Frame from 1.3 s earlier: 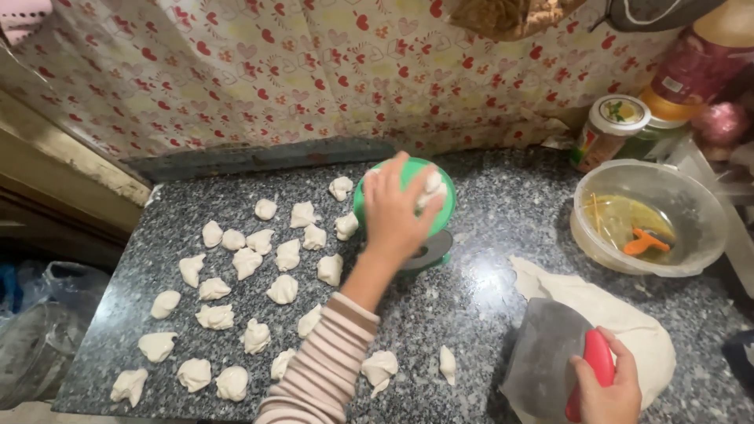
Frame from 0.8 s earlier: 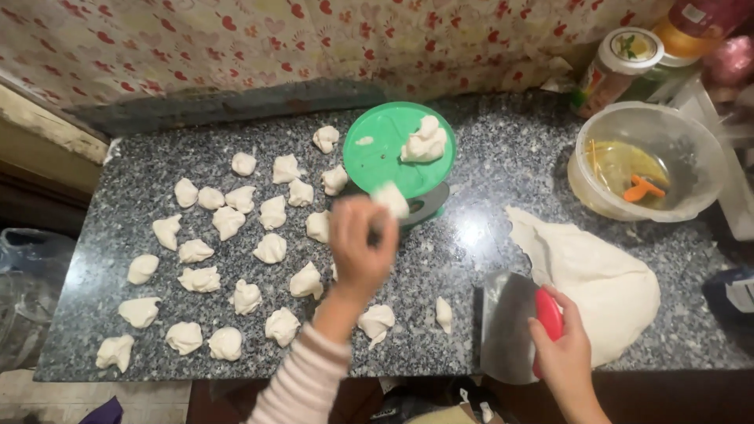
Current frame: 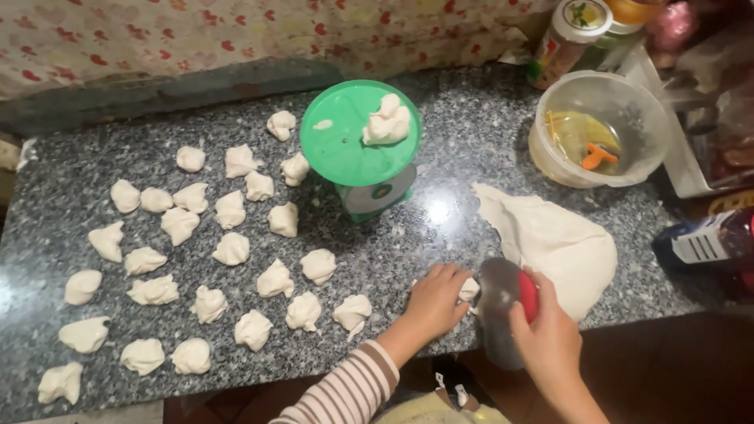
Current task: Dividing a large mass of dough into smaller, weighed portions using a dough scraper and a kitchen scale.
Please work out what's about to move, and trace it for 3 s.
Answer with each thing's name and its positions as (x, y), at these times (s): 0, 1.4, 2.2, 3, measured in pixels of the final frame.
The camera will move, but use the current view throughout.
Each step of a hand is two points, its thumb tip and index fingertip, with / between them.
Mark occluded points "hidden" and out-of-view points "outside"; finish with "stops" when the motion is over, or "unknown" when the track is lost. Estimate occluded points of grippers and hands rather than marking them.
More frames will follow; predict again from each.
dough scraper with red handle: (507, 309) (522, 286) (475, 302) (508, 298)
small dough portion: (468, 289) (357, 241) stops
small dough portion: hidden (502, 293) (451, 302) (318, 129)
left hand: (468, 303)/(473, 271) (506, 311)/(501, 304) (458, 321)/(458, 299) (351, 155)/(312, 122)
right hand: (519, 305)/(528, 271) (532, 296)/(530, 264) (484, 320)/(486, 283) (524, 295)/(536, 265)

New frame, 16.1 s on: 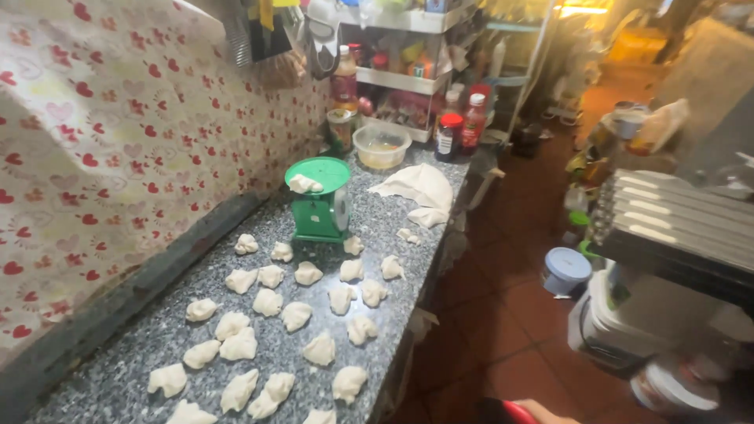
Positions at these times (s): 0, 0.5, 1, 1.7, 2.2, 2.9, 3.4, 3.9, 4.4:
dough scraper with red handle: hidden hidden hidden (466, 146) (446, 180) (425, 180) (438, 176) (429, 205) (428, 180)
green kitchen scale: (319, 200) (319, 200) (319, 187) (333, 162) stops
small dough portion: (304, 184) (304, 184) (304, 184) (304, 184) (304, 184) (304, 184) (301, 168) (353, 200) (421, 250)
wedge-shaped dough portion: hidden hidden hidden hidden (428, 205) (371, 165) (341, 144) stops
thin scrap of dough: (408, 236) (408, 236) (408, 236) (408, 236) (408, 236) (408, 236) (408, 236) (408, 236) (413, 200)

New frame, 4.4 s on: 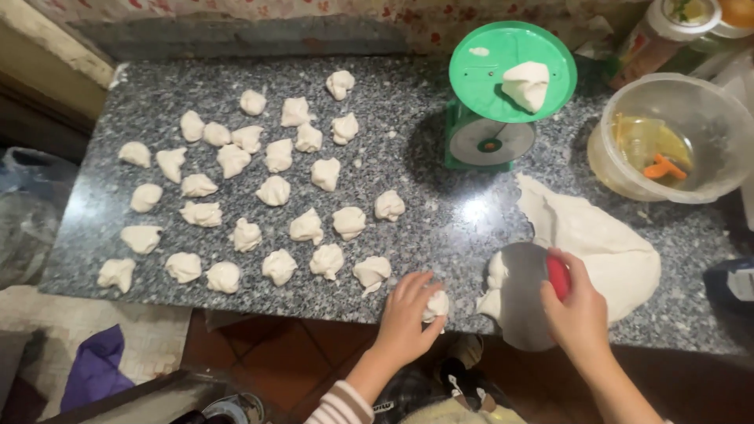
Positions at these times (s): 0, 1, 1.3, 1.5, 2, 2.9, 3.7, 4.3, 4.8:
dough scraper with red handle: (533, 292) (558, 287) (472, 297) (445, 287) (517, 305) (488, 277) (565, 320) (596, 350) (531, 293)
small dough portion: (436, 305) (450, 310) (446, 304) (441, 305) (395, 139) stops
wedge-shaped dough portion: (527, 85) (527, 85) (527, 85) (527, 85) (527, 85) (527, 85) (533, 86) (420, 171) (420, 171)
lumpy dough portion: (491, 305) (491, 305) (491, 305) (491, 305) (491, 305) (442, 257) (479, 60) stops
thin scrap of dough: (497, 271) (481, 274) (481, 274) (481, 274) hidden hidden hidden hidden hidden
left hand: (445, 316)/(444, 284) (441, 319)/(434, 302) (442, 316)/(441, 286) (431, 315)/(435, 291) (421, 185)/(412, 151) (437, 260)/(435, 245) (552, 92)/(560, 67) (523, 294)/(524, 269) (512, 323)/(503, 287)
right hand: (545, 284)/(546, 251) (570, 285)/(579, 251) (485, 313)/(475, 274) (463, 303)/(449, 272) (536, 301)/(546, 269) (510, 271)/(518, 240) (587, 320)/(605, 293) (612, 357)/(620, 317) (541, 296)/(536, 264)

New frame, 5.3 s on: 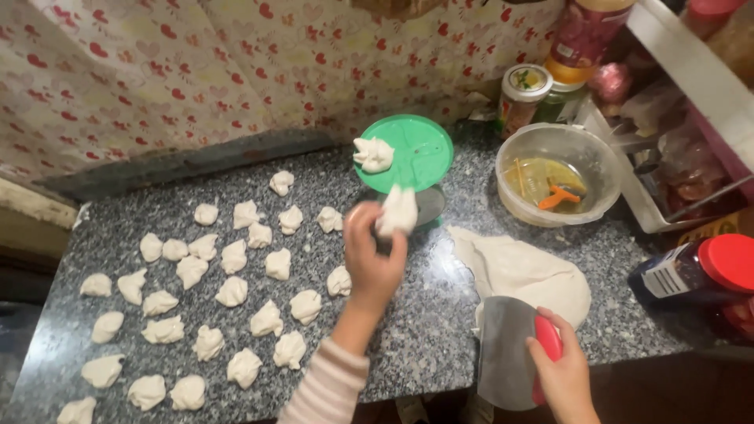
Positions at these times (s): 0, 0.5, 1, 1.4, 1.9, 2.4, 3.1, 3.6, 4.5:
dough scraper with red handle: (516, 350) (522, 364) (491, 362) (433, 331) (520, 312) (497, 238) (505, 279) (416, 317) (480, 347)
large mass of dough: (527, 276) (527, 276) (527, 276) (527, 276) (527, 276) (521, 308) (513, 291) stops
lumpy dough portion: (373, 154) (377, 156) (447, 358) (429, 372) (362, 307) (362, 307) (362, 307) (362, 307) hidden
pointed dough portion: (398, 212) (422, 165) stops
small dough portion: hidden hidden hidden hidden hidden hidden (434, 324) (411, 337) (364, 163)
left hand: (398, 232)/(381, 210) (374, 168)/(380, 151) (447, 363)/(444, 334) (428, 368)/(430, 355) (427, 301)/(418, 267) (486, 252)/(476, 240) (430, 339)/(412, 314) (412, 351)/(408, 335) (428, 177)/(415, 156)
right hand: (530, 341)/(538, 313) (534, 360)/(541, 331) (503, 362)/(497, 325) (449, 352)/(438, 316) (530, 307)/(538, 279) (499, 234)/(504, 216) (512, 269)/(517, 246) (425, 327)/(424, 303) (493, 344)/(501, 318)

